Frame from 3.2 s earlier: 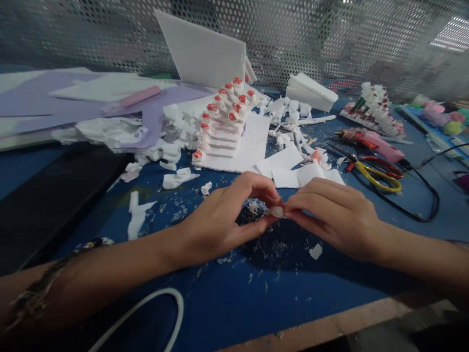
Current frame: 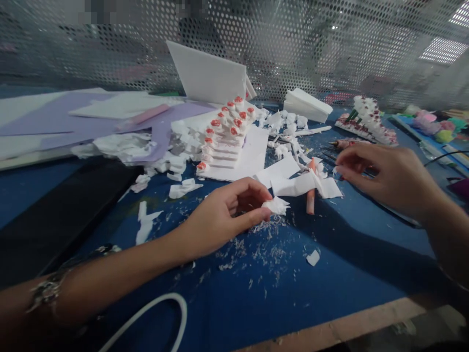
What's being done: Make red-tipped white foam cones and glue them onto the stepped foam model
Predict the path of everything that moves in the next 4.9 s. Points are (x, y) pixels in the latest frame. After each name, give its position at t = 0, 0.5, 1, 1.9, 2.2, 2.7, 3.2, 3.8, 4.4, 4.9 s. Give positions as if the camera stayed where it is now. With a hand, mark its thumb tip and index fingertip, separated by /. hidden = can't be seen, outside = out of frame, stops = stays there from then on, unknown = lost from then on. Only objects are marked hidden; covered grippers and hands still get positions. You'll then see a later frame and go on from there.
small white foam cone: (275, 206) (265, 190) (260, 181) (276, 191) (276, 190) (271, 195) (269, 196) (269, 202) (268, 214) (268, 235)
yellow and red handled scissors: (357, 175) (360, 173) (361, 164) (323, 218) (319, 221) (317, 221) (317, 223) (315, 225) (347, 176) (345, 190)
left hand: (272, 213)/(271, 203) (264, 199)/(259, 190) (258, 183)/(257, 184) (279, 198)/(276, 193) (278, 200)/(270, 196) (274, 196)/(270, 201) (274, 199)/(268, 202) (280, 207)/(277, 208) (271, 217)/(272, 212) (266, 248)/(281, 224)
right hand: (338, 172)/(338, 169) (365, 181)/(386, 177) (368, 173)/(385, 172) (305, 253)/(315, 206) (302, 243)/(315, 211) (307, 221)/(321, 220) (310, 219)/(320, 221) (305, 227)/(326, 224) (349, 179)/(367, 186) (345, 192)/(361, 199)

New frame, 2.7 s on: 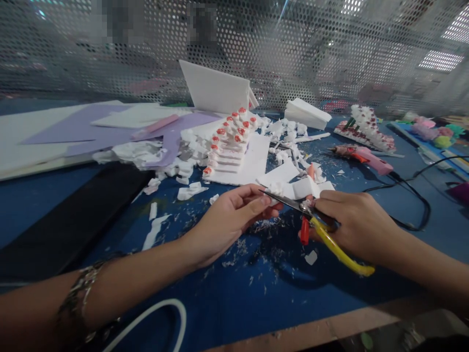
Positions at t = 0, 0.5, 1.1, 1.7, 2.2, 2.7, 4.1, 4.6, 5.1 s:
small white foam cone: (271, 197) (269, 197) (269, 203) (268, 214) (268, 235) (264, 233) (264, 229) (267, 226) (270, 221)
yellow and red handled scissors: (314, 221) (313, 223) (311, 224) (344, 179) (343, 193) (343, 194) (352, 194) hidden hidden
left hand: (273, 197)/(270, 202) (274, 200)/(268, 203) (279, 208)/(276, 208) (271, 217)/(272, 212) (267, 247)/(281, 225) (267, 242)/(272, 232) (265, 235)/(267, 230) (263, 230)/(269, 227) (270, 227)/(271, 221)
right hand: (305, 221)/(319, 221) (308, 220)/(319, 223) (303, 227)/(323, 226) (346, 183)/(364, 189) (343, 195)/(359, 202) (342, 197)/(363, 203) (351, 196)/(377, 206) unknown

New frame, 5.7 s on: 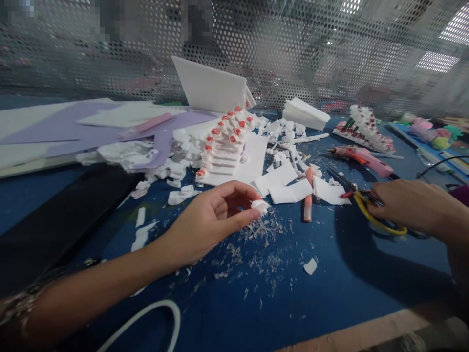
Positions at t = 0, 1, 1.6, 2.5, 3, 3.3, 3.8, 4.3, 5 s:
small white foam cone: (260, 206) (266, 206) (266, 210) (265, 245) stops
yellow and red handled scissors: (359, 197) (313, 231) (310, 236) (357, 193) (360, 201) (362, 208) stops
orange highlighter: (308, 198) (308, 198) (308, 198) (308, 198) (308, 198) (308, 198) (308, 198) (308, 174) (309, 186)
long white foam strip: (309, 190) (309, 190) (309, 190) (309, 190) (309, 190) (308, 190) (300, 193) (296, 189) (302, 194)
left hand: (262, 214)/(259, 204) (267, 213)/(262, 203) (272, 215)/(265, 208) (271, 263)/(273, 242) (263, 255)/(271, 247) (264, 262)/(279, 229) (267, 259)/(277, 235) (266, 255)/(274, 240) (265, 252)/(271, 243)
right hand: (369, 201)/(385, 207) (310, 239)/(325, 228) (308, 241)/(328, 237) (359, 197)/(372, 198) unknown

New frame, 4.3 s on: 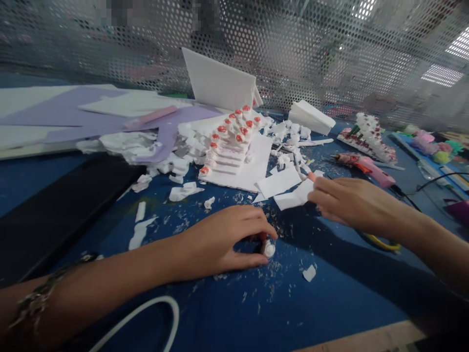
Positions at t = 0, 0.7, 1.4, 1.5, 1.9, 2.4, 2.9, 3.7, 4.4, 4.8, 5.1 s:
small white foam cone: (269, 249) (269, 250) (269, 251) (269, 244) (262, 220) stops
orange highlighter: (313, 180) (312, 192) (309, 216) (295, 212) (307, 181) (282, 181) (297, 182) (296, 181) (297, 178) stops
left hand: (266, 260)/(274, 244) (266, 256)/(271, 247) (267, 257)/(267, 250) (268, 247)/(265, 242) (264, 225)/(254, 223) (261, 224)/(251, 226) (262, 224)/(252, 226) (260, 225)/(254, 225) stops

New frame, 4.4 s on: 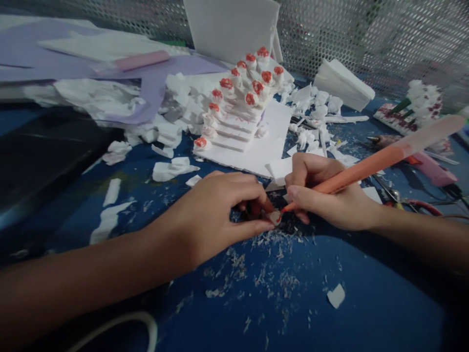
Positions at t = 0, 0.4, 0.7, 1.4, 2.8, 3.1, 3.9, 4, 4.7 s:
right hand: (284, 198)/(305, 199) (281, 202)/(303, 197) (281, 204)/(304, 198) (282, 202)/(303, 200) (280, 204)/(301, 208) stops

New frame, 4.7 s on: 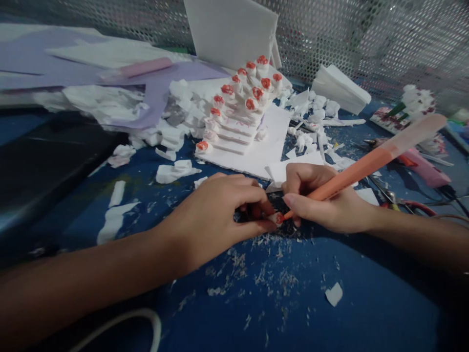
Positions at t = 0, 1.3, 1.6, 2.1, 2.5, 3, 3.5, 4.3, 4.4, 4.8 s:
orange highlighter: (365, 167) (369, 173) (370, 173) (370, 174) (370, 173) (371, 174) (371, 171) (374, 177) stops
right hand: (282, 202)/(300, 206) (281, 208)/(301, 211) (282, 208)/(302, 211) (280, 207)/(299, 209) (281, 207)/(299, 209) (280, 206)/(300, 209) (282, 203)/(302, 207) (281, 209)/(300, 211) (281, 212)/(299, 212) (281, 216)/(299, 216)

